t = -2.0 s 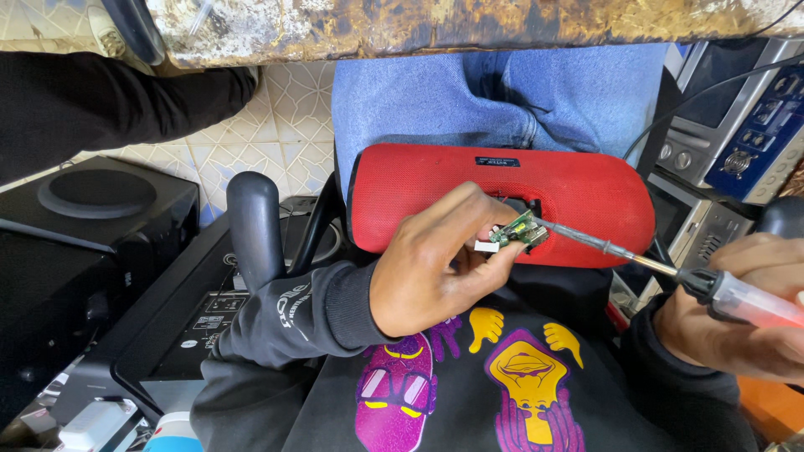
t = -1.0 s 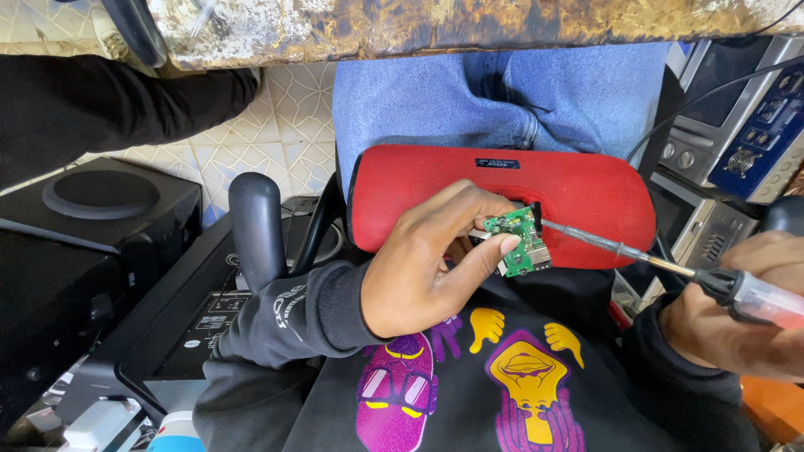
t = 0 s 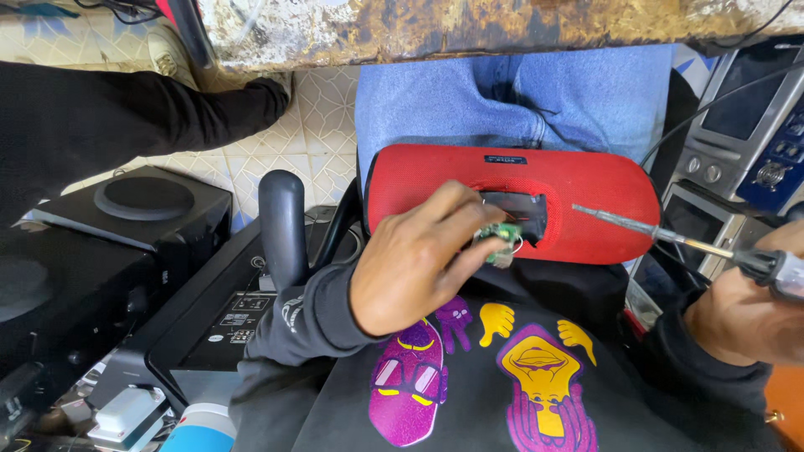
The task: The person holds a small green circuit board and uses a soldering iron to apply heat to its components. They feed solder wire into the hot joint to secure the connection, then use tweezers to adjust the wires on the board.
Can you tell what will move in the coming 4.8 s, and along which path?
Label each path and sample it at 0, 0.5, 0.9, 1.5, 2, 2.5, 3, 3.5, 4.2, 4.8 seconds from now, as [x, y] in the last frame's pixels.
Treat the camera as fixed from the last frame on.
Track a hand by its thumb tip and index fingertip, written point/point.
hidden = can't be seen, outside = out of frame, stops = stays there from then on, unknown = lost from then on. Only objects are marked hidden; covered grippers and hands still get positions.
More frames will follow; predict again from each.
small green circuit board: [500, 239] [522, 194] [513, 186] [509, 188] [512, 191] [515, 183] [518, 184] [521, 184] [518, 187] [515, 187]
soldering iron: [754, 265] [608, 206] [559, 163] [557, 159] [560, 163] [561, 160] [566, 152] stops
long translucent plastic stick: [251, 18] [251, 18] [251, 18] [251, 18] [266, 2] outside [316, 59] [294, 68] [416, 300] [478, 356]
left hand: [501, 245]/[503, 216] [516, 188]/[476, 190] [510, 178]/[471, 183] [272, 38]/[278, 14] [262, 2]/[252, 11] [283, 68]/[274, 50] [354, 117]/[352, 123] [427, 158]/[441, 134] [454, 362]/[457, 318] [484, 443]/[520, 422]
right hand: [781, 267]/[776, 235] [606, 267]/[582, 248] [516, 219]/[551, 209] [516, 219]/[555, 208] [518, 218]/[554, 211] [518, 216]/[555, 207] stops

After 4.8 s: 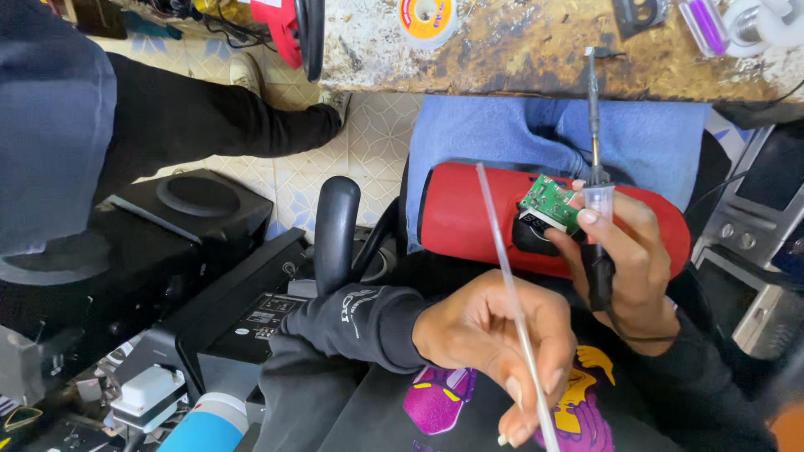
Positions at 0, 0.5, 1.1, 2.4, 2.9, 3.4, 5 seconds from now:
small green circuit board: [551, 205] [546, 203] [553, 210] [550, 212] [548, 218] [547, 218] [545, 227]
soldering iron: [598, 180] [594, 178] [601, 184] [591, 197] [585, 203] [584, 205] [730, 255]
long translucent plastic stick: [518, 314] [517, 308] [567, 319] [534, 300] [539, 311] [541, 306] [537, 314]
left hand: [516, 385]/[546, 377] [522, 395]/[539, 381] [531, 341]/[532, 299] [535, 240]/[531, 231] [540, 245]/[540, 232] [539, 242]/[543, 230] [520, 240]/[536, 232]
right hand: [556, 233]/[590, 222] [549, 231]/[583, 218] [561, 236]/[593, 224] [553, 245]/[582, 234] [554, 249]/[576, 243] [552, 250]/[578, 247] [723, 251]/[715, 253]

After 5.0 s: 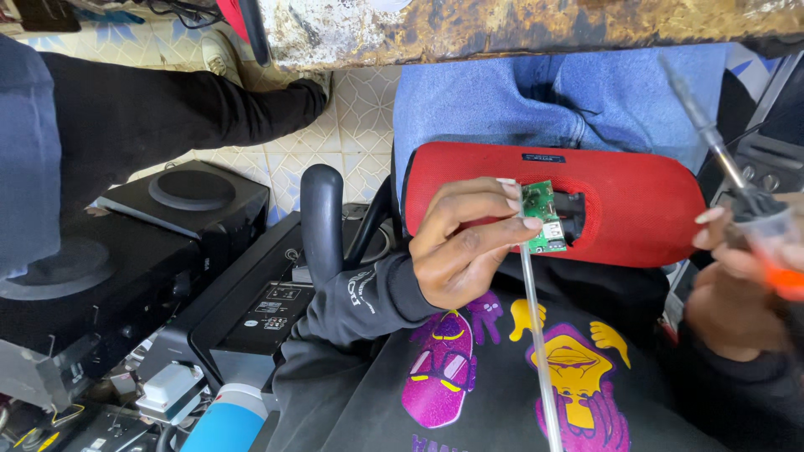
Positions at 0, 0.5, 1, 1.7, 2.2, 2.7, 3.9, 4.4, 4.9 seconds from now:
small green circuit board: [541, 217] [537, 231] [527, 230] [526, 225] [529, 223] [531, 220] [529, 214] [544, 205] [549, 206]
soldering iron: [754, 203] [733, 227] [699, 232] [686, 218] [724, 234] [653, 199] [705, 226] [672, 226] [662, 219]
long translucent plastic stick: [536, 321] [533, 333] [527, 322] [531, 323] [532, 316] [539, 326] [554, 344] [574, 333] [573, 328]
left hand: [514, 233]/[530, 224] [513, 241]/[526, 234] [517, 235]/[519, 228] [516, 241]/[529, 230] [527, 238]/[529, 228] [537, 245]/[532, 240] [544, 255]/[545, 250] [558, 248]/[565, 239] [555, 248]/[566, 238]
right hand: [746, 199]/[736, 202] outside/[750, 233] [781, 270]/[762, 235] [766, 229]/[741, 222] [800, 255]/[747, 242] [666, 247]/[635, 251] [727, 279]/[704, 262] [748, 239]/[704, 227] [731, 233]/[697, 213]

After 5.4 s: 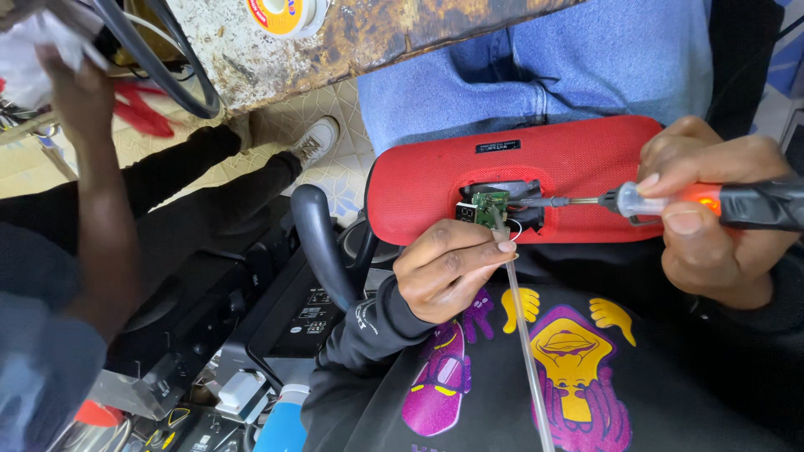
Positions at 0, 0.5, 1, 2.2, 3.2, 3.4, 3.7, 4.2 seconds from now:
small green circuit board: [485, 211] [485, 209] [485, 207] [489, 201] [484, 203] [482, 204] [490, 210] [498, 224]
soldering iron: [612, 201] [611, 201] [613, 203] [611, 203] [615, 212] [625, 208] [623, 207] [652, 216]
long translucent plastic stick: [523, 334] [528, 328] [531, 322] [548, 308] [540, 291] [540, 306] [550, 351] [303, 262]
left hand: [505, 252]/[505, 246] [516, 250]/[515, 244] [507, 243]/[512, 241] [506, 244]/[519, 235] [496, 242]/[514, 232] [504, 242]/[508, 237] [503, 243]/[506, 242] [401, 197]/[398, 191]
right hand: [679, 206]/[649, 185] [676, 208]/[650, 184] [681, 212]/[654, 186] [674, 212]/[651, 186] [681, 223]/[653, 204] [702, 229]/[674, 200] [696, 221]/[669, 197] [739, 243]/[699, 210]

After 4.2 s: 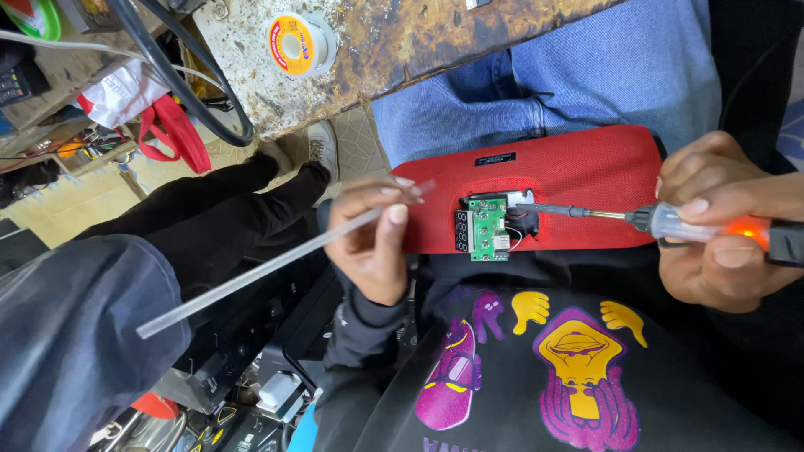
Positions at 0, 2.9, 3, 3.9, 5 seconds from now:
small green circuit board: [485, 229] [474, 243] [472, 244] [461, 256] [477, 232]
long translucent plastic stick: [286, 259] outside outside outside hidden
metal tweezers: hidden outside outside outside [548, 256]
left hand: [395, 207]/[394, 201] [492, 278]/[462, 215] [488, 271]/[461, 216] [478, 273]/[455, 250] [474, 237]/[467, 221]

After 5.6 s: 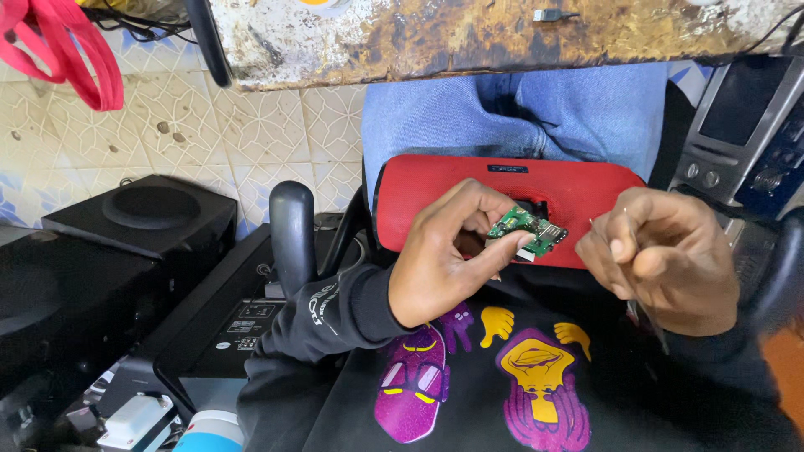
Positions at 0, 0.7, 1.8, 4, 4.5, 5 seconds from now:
small green circuit board: [528, 234] [527, 231] [513, 228] [498, 212] [483, 212] [489, 216]
metal tweezers: [632, 286] [635, 248] [516, 266] outside outside hidden
left hand: [527, 238]/[509, 228] [526, 241]/[512, 227] [496, 229]/[536, 188] [488, 223]/[501, 186] [479, 224]/[472, 197] [484, 224]/[481, 198]
right hand: [638, 266]/[622, 257] [649, 266]/[668, 252] [517, 286]/[527, 280] unknown

